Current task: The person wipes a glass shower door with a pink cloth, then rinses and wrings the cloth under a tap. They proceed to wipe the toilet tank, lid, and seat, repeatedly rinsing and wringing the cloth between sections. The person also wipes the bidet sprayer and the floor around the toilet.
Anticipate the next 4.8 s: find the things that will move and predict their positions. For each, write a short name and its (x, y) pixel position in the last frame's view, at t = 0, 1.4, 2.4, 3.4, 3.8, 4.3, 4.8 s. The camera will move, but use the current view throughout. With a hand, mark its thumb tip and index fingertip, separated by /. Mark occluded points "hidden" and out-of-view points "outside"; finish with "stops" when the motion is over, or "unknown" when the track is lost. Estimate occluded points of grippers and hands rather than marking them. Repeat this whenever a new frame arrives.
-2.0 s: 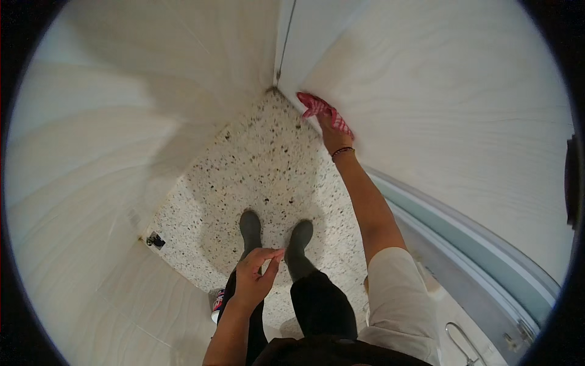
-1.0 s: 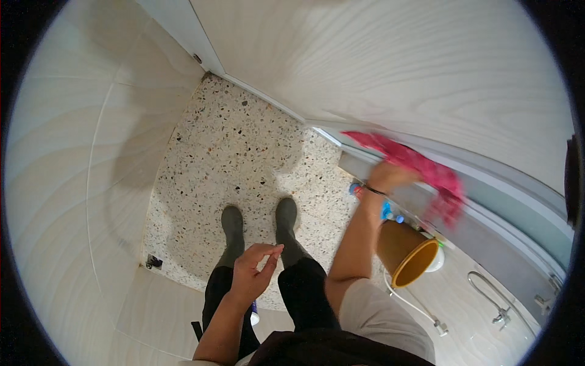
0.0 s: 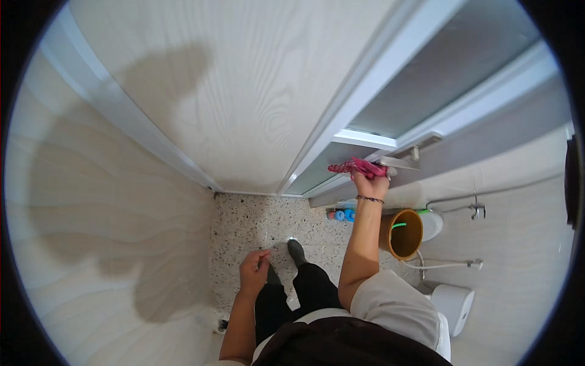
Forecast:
pink checked cloth: (359, 167) (372, 236) (407, 217) outside outside hidden hidden
white door with frosted glass panel: (302, 82) (231, 28) (151, 41) (119, 287) (111, 277) (89, 278) hidden
left hand: (266, 257)/(268, 252) (404, 170)/(385, 158) (370, 239)/(358, 244) outside outside outside outside
right hand: (377, 161)/(373, 160) (384, 223)/(374, 225) (416, 206)/(406, 203) (326, 365)/outside outside unknown

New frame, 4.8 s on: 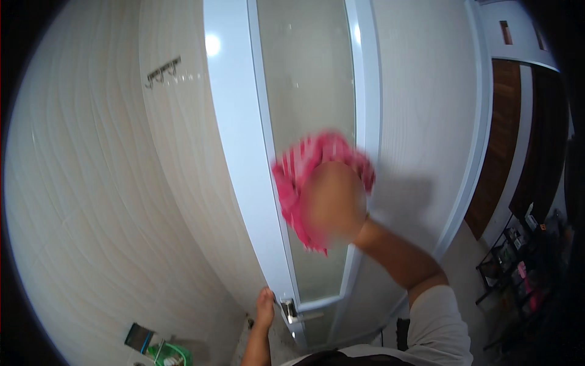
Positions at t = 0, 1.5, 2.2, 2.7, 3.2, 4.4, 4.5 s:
pink checked cloth: (311, 169) (413, 21) (438, 89) (429, 245) (370, 255) (408, 296) (403, 308)
white door with frosted glass panel: (366, 174) (341, 187) (327, 194) (334, 186) (316, 187) (291, 236) (300, 242)
left hand: (269, 292)/(274, 294) (262, 269)/(254, 261) (236, 257)/(232, 254) (253, 256)/(229, 258) (223, 272)/(226, 273) (262, 311)/(261, 303) (267, 310)/(264, 305)
right hand: (307, 200)/(303, 181) outside (435, 83)/(448, 54) (417, 248)/(428, 233) (359, 271)/(359, 258) (400, 293)/(412, 293) (400, 304)/(410, 304)

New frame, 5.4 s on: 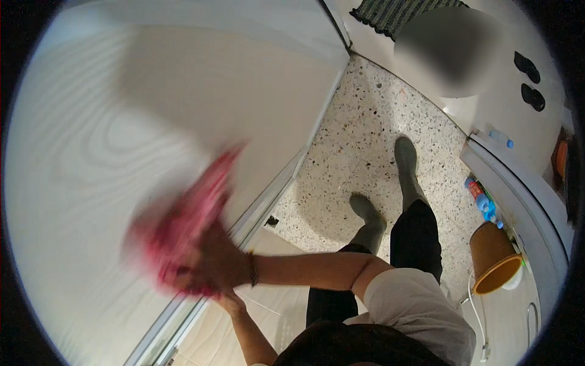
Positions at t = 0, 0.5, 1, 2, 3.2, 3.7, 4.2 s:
pink checked cloth: (178, 229) (288, 180) (232, 265) (166, 351) hidden hidden hidden
white door with frosted glass panel: (155, 174) (174, 181) (122, 235) (28, 235) (242, 117) stops
left hand: (220, 282)/(218, 278) (223, 297)/(211, 292) (233, 288)/(223, 277) (185, 314)/(184, 302) outside/(506, 351) unknown
right hand: (214, 239)/(204, 220) (289, 161)/(273, 161) (223, 265)/(219, 266) (174, 359)/(163, 354) unknown

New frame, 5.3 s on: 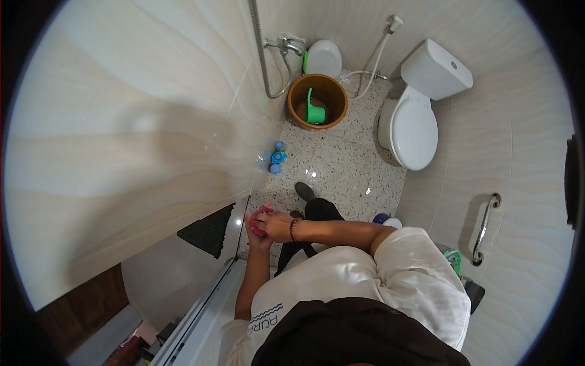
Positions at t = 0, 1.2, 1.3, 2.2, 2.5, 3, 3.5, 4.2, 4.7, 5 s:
pink checked cloth: (259, 220) (309, 133) (309, 131) (318, 118) (326, 110) (316, 138) (320, 139) (303, 148) (304, 135) (307, 133)
orange-brown plastic bucket: (317, 102) (314, 110) (314, 109) (328, 127) (325, 141) (337, 160) (348, 197) (351, 156) (309, 120) (307, 119)
green plastic water scoop: (314, 112) (314, 112) (314, 112) (341, 116) (355, 105) (348, 139) (358, 147) (358, 124) (356, 91) (339, 99)
left hand: (248, 213)/(262, 206) (313, 124)/(305, 120) (314, 121)/(305, 118) (324, 110)/(324, 112) (335, 101)/(338, 104) (327, 127)/(330, 132) (334, 129)/(335, 135) (304, 133)/(310, 139) (308, 123)/(305, 124) (308, 122)/(305, 123)
right hand: (267, 231)/(258, 227) (320, 138)/(319, 137) (319, 138)/(318, 138) (315, 139)/(313, 136) (328, 144)/(326, 141) (336, 188)/(337, 187) (340, 225)/(343, 220) (335, 167)/(335, 164) (315, 150)/(314, 147) (324, 149)/(327, 140)

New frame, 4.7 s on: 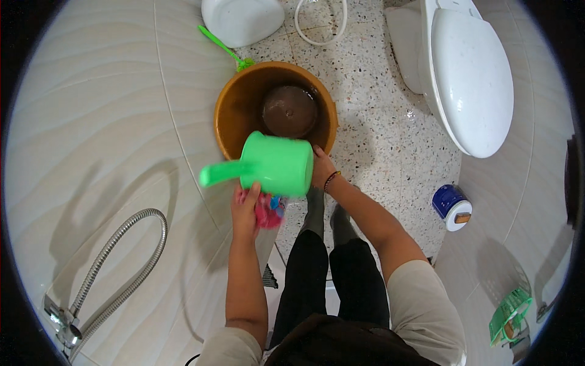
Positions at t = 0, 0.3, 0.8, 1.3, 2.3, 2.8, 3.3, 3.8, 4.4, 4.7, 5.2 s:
pink checked cloth: (265, 210) (283, 145) (279, 169) (238, 201) (212, 217) (192, 231) (179, 213) (196, 205) (229, 210) (188, 176) (181, 184)
orange-brown plastic bucket: (276, 117) (271, 123) (271, 124) (315, 130) outside stops
green plastic water scoop: (272, 165) (276, 110) hidden hidden hidden hidden hidden hidden hidden hidden hidden
left hand: (257, 182)/(257, 179) (275, 126)/(272, 130) (268, 144)/(271, 149) (218, 193)/(225, 183) (219, 201)/(212, 185) (175, 212)/(169, 195) (168, 212)/(161, 195) (162, 204)/(154, 190) (160, 202)/(162, 199) (164, 174)/(174, 157) (181, 177)/(189, 179)
right hand: (308, 172)/(306, 164) (321, 177)/(317, 161) (332, 199)/(347, 185) (355, 163)/(359, 154) (105, 328)/(69, 313) unknown

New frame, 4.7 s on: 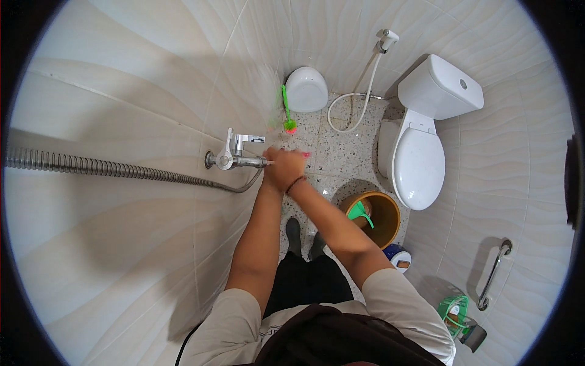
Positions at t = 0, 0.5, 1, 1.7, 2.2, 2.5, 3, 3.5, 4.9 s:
pink checked cloth: (304, 156) (293, 158) (304, 174) (296, 161) (300, 165) (290, 155) (301, 159) (299, 153) (298, 168)
chrome tap lever: (225, 153) (225, 153) (225, 153) (225, 153) (225, 153) (225, 153) (225, 153) (225, 153) (235, 161)
left hand: (281, 151)/(292, 146) (283, 158)/(286, 161) (296, 153)/(306, 152) (284, 150)/(294, 150) (286, 159)/(292, 153) (281, 153)/(290, 150) (285, 159)/(286, 157) (289, 154)/(288, 153) (298, 159)/(302, 157)
right hand: (267, 160)/(271, 159) (296, 143)/(291, 137) (301, 139)/(305, 141) (272, 185)/(272, 174) (304, 144)/(301, 144) (284, 156)/(290, 157) (304, 144)/(300, 146) (304, 136)/(310, 139) (255, 188)/(249, 170)

